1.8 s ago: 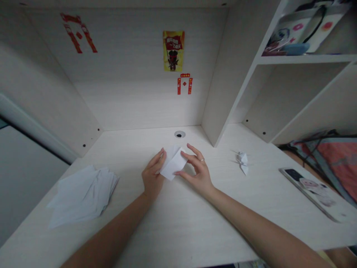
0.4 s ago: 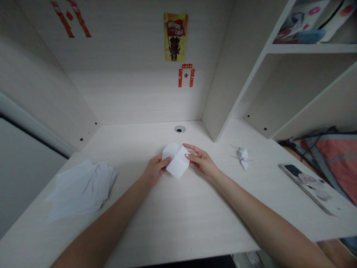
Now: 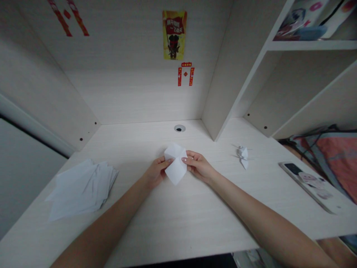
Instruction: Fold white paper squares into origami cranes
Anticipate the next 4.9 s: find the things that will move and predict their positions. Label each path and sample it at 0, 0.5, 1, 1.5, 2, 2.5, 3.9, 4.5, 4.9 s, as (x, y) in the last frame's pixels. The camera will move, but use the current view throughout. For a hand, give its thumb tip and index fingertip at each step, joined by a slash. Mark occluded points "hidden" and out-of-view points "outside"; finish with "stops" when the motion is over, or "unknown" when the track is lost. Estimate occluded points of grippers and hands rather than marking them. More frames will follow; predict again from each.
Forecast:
folded white paper square: (176, 163) (177, 165) (173, 155) (175, 157) (174, 156) (179, 158) stops
left hand: (174, 160)/(176, 158) (175, 162)/(178, 161) (170, 156)/(172, 154) (172, 158)/(174, 156) (170, 158)/(166, 145) (170, 161)/(174, 155) (181, 164)/(181, 164) stops
right hand: (183, 161)/(181, 157) (181, 162)/(180, 161) (182, 165)/(180, 150) (180, 166)/(179, 152) (181, 164)/(179, 154) (180, 163)/(178, 155) (183, 159)/(183, 149) (182, 158)/(182, 162) (182, 158)/(182, 162)

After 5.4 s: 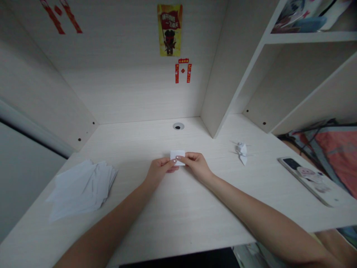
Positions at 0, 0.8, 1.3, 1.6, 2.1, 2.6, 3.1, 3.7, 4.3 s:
folded white paper square: (177, 157) (179, 158) (177, 156) (177, 159) (187, 150) (182, 155) (182, 156) (179, 159) (174, 152)
left hand: (177, 161)/(178, 163) (179, 162)/(180, 163) (178, 160)/(178, 161) (180, 162)/(180, 163) (179, 162)/(180, 168) (181, 165)/(180, 166) (182, 166)/(181, 169) (182, 165)/(179, 170) (177, 159)/(177, 163)
right hand: (179, 158)/(179, 162) (184, 152)/(184, 156) (183, 152)/(182, 155) (181, 156)/(181, 160) (190, 148)/(189, 153) (186, 150)/(186, 155) (185, 151)/(185, 156) (182, 154)/(181, 153) (179, 158)/(178, 159)

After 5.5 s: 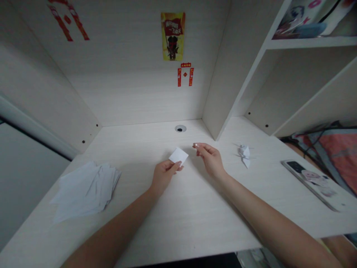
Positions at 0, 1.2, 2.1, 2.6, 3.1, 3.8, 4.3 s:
folded white paper square: (178, 157) (186, 162) (178, 160) (183, 163) (181, 161) (177, 158) (178, 159)
left hand: (182, 163)/(181, 169) (180, 166)/(182, 169) (175, 161)/(174, 167) (179, 162)/(179, 164) (177, 160)/(179, 163) (172, 158)/(174, 157) (173, 158)/(174, 158)
right hand: (196, 146)/(194, 145) (181, 162)/(179, 162) (195, 146)/(194, 146) (185, 157)/(183, 156) (185, 156)/(185, 157) (183, 167)/(179, 158) (183, 169)/(179, 159)

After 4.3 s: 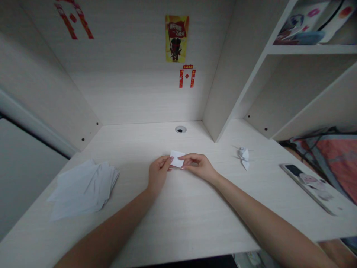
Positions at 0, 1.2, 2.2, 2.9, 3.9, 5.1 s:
right hand: (182, 169)/(179, 159) (183, 160)/(182, 160) (183, 160)/(191, 161) (184, 160)/(194, 164) stops

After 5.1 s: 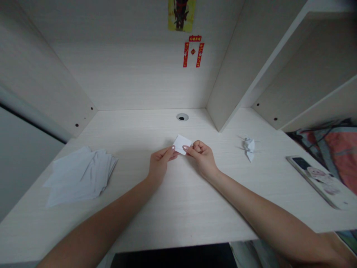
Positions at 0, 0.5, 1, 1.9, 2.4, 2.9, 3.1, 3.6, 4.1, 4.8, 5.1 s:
folded white paper square: (182, 144) (181, 146) (181, 146) (182, 146) (182, 146) (180, 157) (181, 147) (179, 151) (180, 148) (178, 147) (177, 146)
left hand: (175, 148)/(178, 147) (180, 152)/(181, 153) (181, 151)/(182, 153) (182, 153)/(183, 156) (182, 154)/(183, 157) (178, 151)/(180, 153) (179, 151)/(175, 141) (173, 149)/(174, 145) (180, 155)/(180, 145) (178, 151)/(176, 150) (178, 151)/(176, 151)
right hand: (186, 148)/(196, 152) (186, 148)/(198, 152) (186, 148)/(197, 151) (188, 148)/(192, 142) (190, 145)/(189, 136) (184, 153)/(180, 142) (185, 150)/(183, 142) (179, 161)/(176, 149) (182, 154)/(181, 148) stops

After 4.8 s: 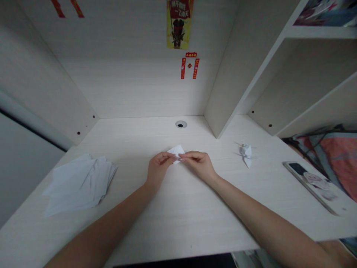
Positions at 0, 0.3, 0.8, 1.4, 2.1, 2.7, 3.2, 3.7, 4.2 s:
left hand: (177, 158)/(175, 157) (177, 157)/(175, 158) (177, 157)/(172, 157) (177, 156)/(171, 155) (178, 158)/(175, 151) stops

